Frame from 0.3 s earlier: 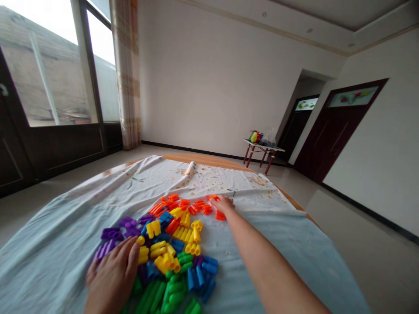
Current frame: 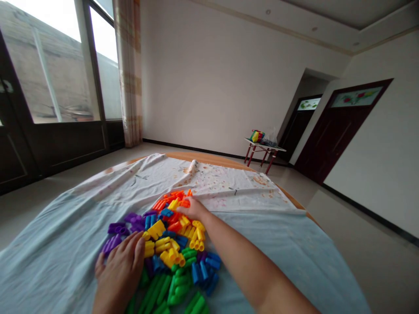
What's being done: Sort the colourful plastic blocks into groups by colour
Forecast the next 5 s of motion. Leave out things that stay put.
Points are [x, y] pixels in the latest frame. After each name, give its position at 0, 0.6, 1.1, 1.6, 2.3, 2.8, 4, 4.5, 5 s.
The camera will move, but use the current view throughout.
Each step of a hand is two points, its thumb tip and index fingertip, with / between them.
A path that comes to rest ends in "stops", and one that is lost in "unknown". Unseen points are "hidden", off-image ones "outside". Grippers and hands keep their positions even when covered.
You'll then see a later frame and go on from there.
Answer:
pile of colourful plastic blocks: [167, 249] [166, 251] [165, 258] [168, 252] [164, 255] [161, 253] hidden [172, 244] [170, 247]
left hand: [141, 242]/[145, 235] [138, 242]/[140, 232] [134, 246]/[141, 230] [142, 243]/[146, 231] [151, 241]/[155, 229] [149, 243]/[154, 230] unknown
right hand: [177, 211]/[183, 202] [178, 208]/[182, 205] [156, 238]/[150, 234] [197, 230]/[204, 223] outside/[195, 253] [169, 241]/[182, 201] [223, 277]/[224, 254] stops

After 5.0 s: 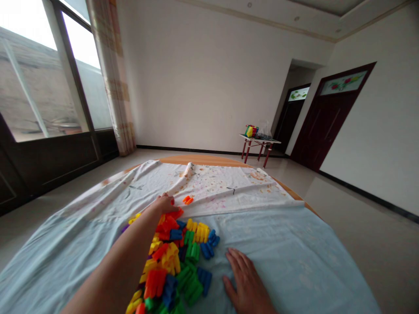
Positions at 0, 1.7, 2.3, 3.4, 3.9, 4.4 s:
pile of colourful plastic blocks: [172, 257] hidden [155, 274] hidden [163, 259] [163, 259]
right hand: [226, 280]/[225, 255] [225, 274]/[225, 254] [225, 275]/[225, 255] [225, 274]/[224, 254] [226, 272]/[225, 253] [227, 266]/[226, 247]

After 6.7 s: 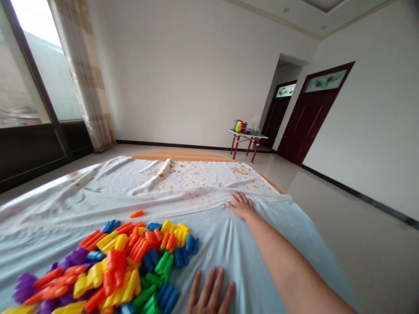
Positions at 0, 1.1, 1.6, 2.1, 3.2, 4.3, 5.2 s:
right hand: [227, 203]/[232, 194] [297, 261]/[298, 244] [294, 273]/[293, 252] [287, 276]/[286, 253] [240, 289]/[242, 262] [234, 292]/[237, 263] [144, 312]/[143, 283]

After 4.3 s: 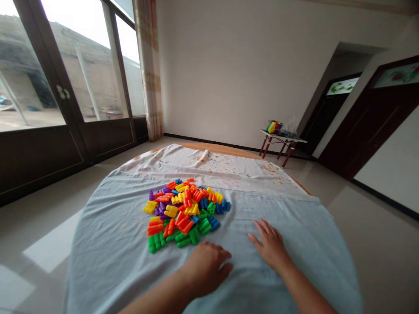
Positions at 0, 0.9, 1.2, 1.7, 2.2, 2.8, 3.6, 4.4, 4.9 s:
pile of colourful plastic blocks: [183, 211] [183, 211] [185, 213] [187, 217] [189, 221] [200, 223] [204, 228] [210, 230] [209, 228]
left hand: [231, 268]/[235, 263] [141, 205]/[141, 198] stops
right hand: [250, 235]/[254, 223] [204, 215]/[202, 204] [144, 200]/[147, 191] [162, 205]/[166, 198] [185, 210]/[187, 202] [184, 234]/[185, 223] [181, 200]/[186, 194] [179, 221]/[181, 213] [182, 230]/[183, 223]

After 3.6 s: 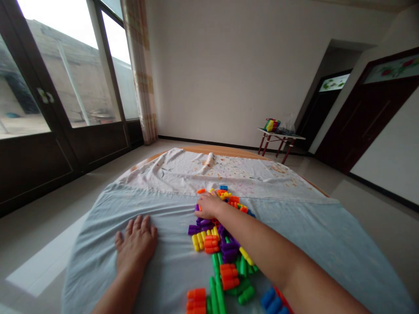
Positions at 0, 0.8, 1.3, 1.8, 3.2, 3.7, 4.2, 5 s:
pile of colourful plastic blocks: [223, 244] [234, 248] [232, 246] [222, 239] [228, 245] [231, 245] [223, 236] [221, 233]
left hand: [152, 225]/[147, 217] [153, 224]/[147, 216] [152, 225]/[146, 217] [151, 228]/[146, 218] [153, 224]/[146, 217] [151, 220]/[147, 215] [157, 217]/[153, 213] [185, 237]/[186, 225]
right hand: [196, 215]/[199, 206] [201, 246]/[200, 234] [207, 257]/[204, 246] [202, 196]/[199, 195] [207, 200]/[205, 197] [253, 231]/[248, 207] outside/[252, 240] [235, 183]/[235, 179]

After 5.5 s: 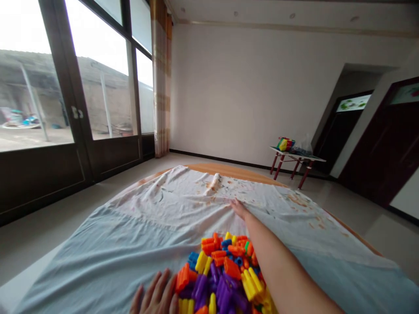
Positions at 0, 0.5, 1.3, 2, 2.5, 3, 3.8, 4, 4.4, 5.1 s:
right hand: [231, 202]/[235, 200] [283, 234]/[286, 232] outside/[388, 305] outside outside outside outside outside outside outside/[296, 291]

